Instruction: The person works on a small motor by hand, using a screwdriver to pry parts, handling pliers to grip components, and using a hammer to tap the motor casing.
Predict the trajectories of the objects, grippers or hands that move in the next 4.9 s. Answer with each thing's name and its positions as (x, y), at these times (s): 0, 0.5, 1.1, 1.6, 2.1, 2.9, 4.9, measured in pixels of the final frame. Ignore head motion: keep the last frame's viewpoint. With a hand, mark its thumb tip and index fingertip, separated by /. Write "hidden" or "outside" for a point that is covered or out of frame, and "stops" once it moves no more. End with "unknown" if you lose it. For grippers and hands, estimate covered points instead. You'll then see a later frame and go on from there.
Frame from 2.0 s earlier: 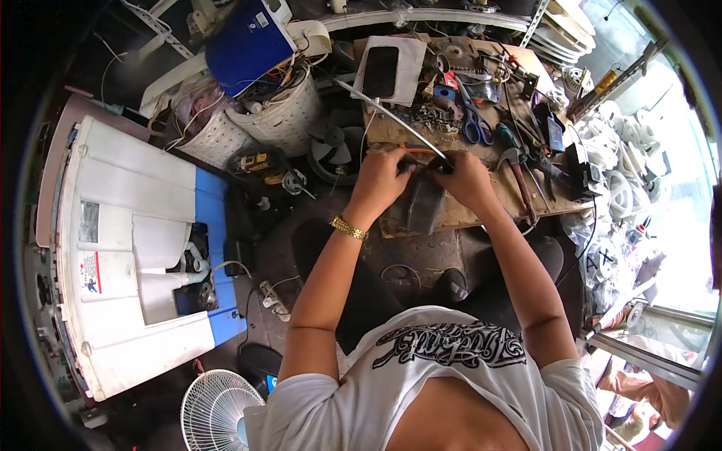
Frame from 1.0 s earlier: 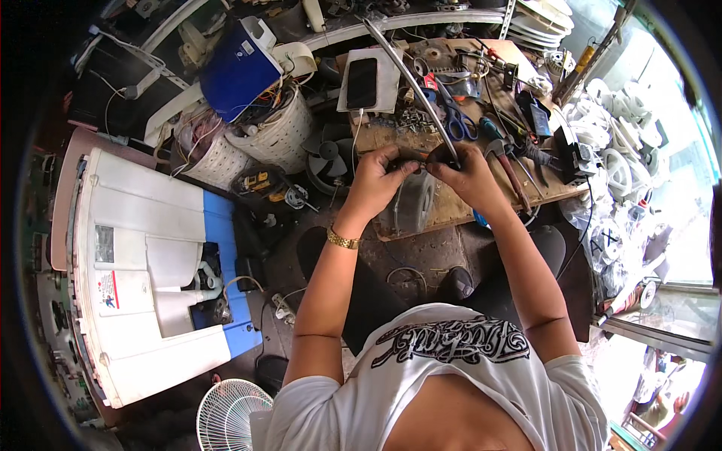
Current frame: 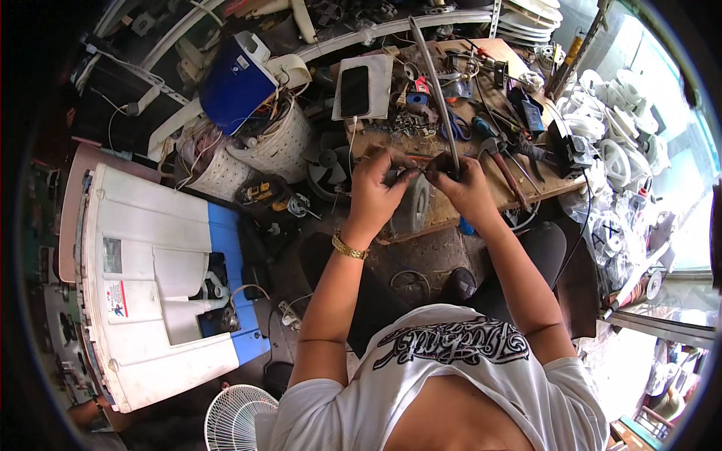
small gray metal motor: (413, 205) (413, 205) (413, 205) (413, 205) (399, 201) (397, 205) (376, 256)
long screwdriver with slim blue handle: (448, 130) (447, 130) (446, 129) (450, 133) (490, 152) (431, 170) (501, 214)
left hand: (412, 171)/(404, 164) (411, 177)/(410, 176) (427, 178)/(408, 168) (431, 180)/(412, 165) (392, 187)/(381, 178) (418, 226)/(371, 215) (388, 261)/(362, 251)
right hand: (429, 176)/(433, 176) (430, 175)/(432, 177) (433, 174)/(430, 176) (439, 172)/(432, 174) (463, 157)/(460, 161) (415, 178)/(422, 175) (486, 227)/(484, 221)

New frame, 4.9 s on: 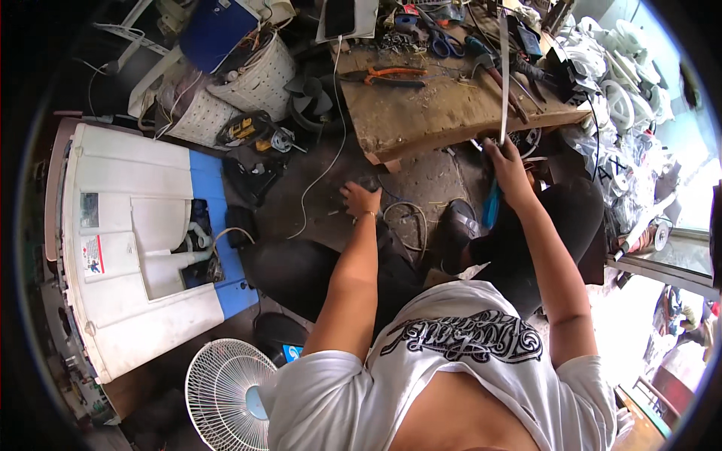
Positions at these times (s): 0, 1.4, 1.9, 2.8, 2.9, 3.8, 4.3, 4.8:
long screwdriver with slim blue handle: (502, 126) (451, 87) (455, 92) (456, 84) stops
screwdriver with thick teal and black handle: (490, 60) (490, 60) (490, 60) (490, 60) (490, 57) (420, 40) (308, 96) (325, 131)
left hand: (379, 194)/(351, 185) (373, 199)/(347, 183) (364, 192)/(342, 179) (373, 200)/(350, 185) (374, 200)/(349, 184) (372, 147)/(359, 155) (304, 73)/(307, 75) (337, 122)/(329, 115)
right hand: (486, 140)/(483, 135) (452, 98)/(451, 81) (453, 101)/(450, 81) (506, 76)/(515, 66) (510, 76)/(514, 66) (432, 63)/(427, 54) (431, 72)/(429, 55) (502, 79)/(506, 70)

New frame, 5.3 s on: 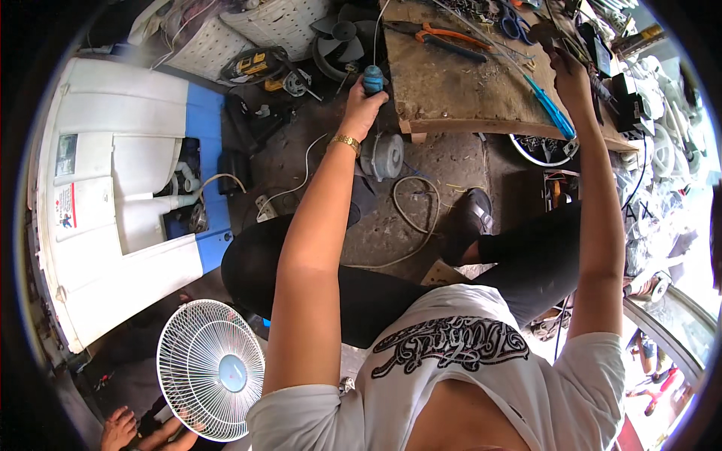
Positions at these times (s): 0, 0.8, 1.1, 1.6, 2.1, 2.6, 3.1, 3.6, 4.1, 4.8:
small gray metal motor: (382, 156) (382, 156) (382, 156) (382, 156) (382, 156) (382, 156) (382, 156) (390, 135) (394, 148) (409, 187)
screwdriver with thick teal and black handle: (372, 90) (375, 90) (380, 95) (381, 94) (377, 95) (381, 99) (352, 102) (368, 112) (377, 138) (389, 186)
claw hammer with reddish handle: (561, 62) (536, 53) (522, 58) (466, 43) (443, 46) (447, 49) (449, 60) (483, 93) (467, 89) (467, 89)
left hand: (388, 94)/(383, 82) (384, 98)/(372, 72) (384, 104)/(375, 74) (379, 104)/(372, 75) (381, 103)/(371, 76) (385, 107)/(376, 79) (364, 101)/(347, 87) (383, 121)/(348, 122) (395, 145)/(355, 137) (403, 195)/(379, 182)
right hand: (550, 52)/(549, 46) (526, 50)/(527, 42) (517, 58)/(513, 49) (459, 42)/(452, 36) (437, 47)/(435, 37) (444, 51)/(436, 40) (443, 64)/(439, 54) (474, 86)/(474, 72) (455, 86)/(455, 70) (454, 83)/(453, 65)

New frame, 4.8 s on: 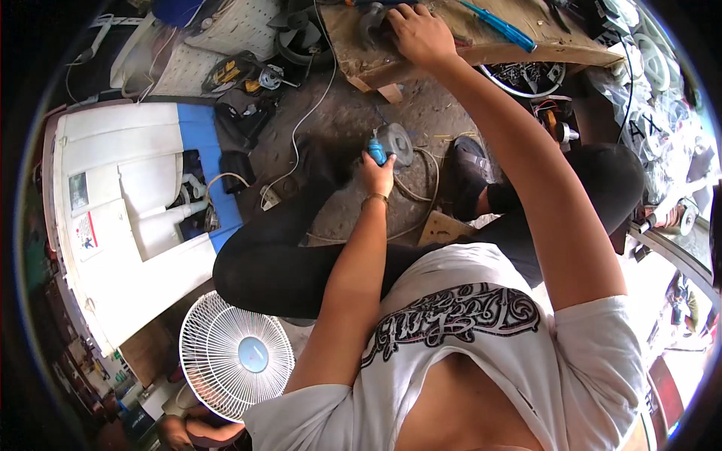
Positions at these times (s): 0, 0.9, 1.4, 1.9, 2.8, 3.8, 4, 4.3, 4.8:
screwdriver with thick teal and black handle: (377, 150) (348, 141) (325, 101) (338, 99) (338, 101) (342, 98) (346, 97) (353, 95) (341, 86)
claw hammer with reddish handle: (406, 32) (406, 32) (406, 31) (378, 8) (352, 10) (333, 19) (322, 41) hidden hidden
left hand: (394, 155)/(369, 149) (360, 145)/(348, 146) (332, 91)/(318, 87) (350, 90)/(338, 85) (351, 94)/(334, 87) (357, 92)/(334, 84) (361, 91)/(340, 84) (367, 93)/(346, 84) (351, 87)/(336, 72)
right hand: (399, 33)/(395, 17) (402, 37)/(400, 13) (410, 40)/(406, 18) outside (370, 8)/(372, 3) (346, 29)/(350, 21) (331, 50)/(342, 40) (288, 5)/outside outside

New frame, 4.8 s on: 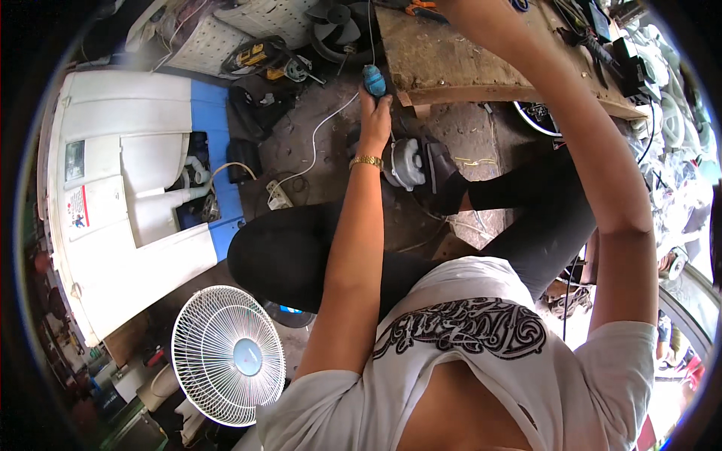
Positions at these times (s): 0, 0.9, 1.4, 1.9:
right hand: outside (402, 18)/(408, 10) (393, 20)/(403, 15) outside

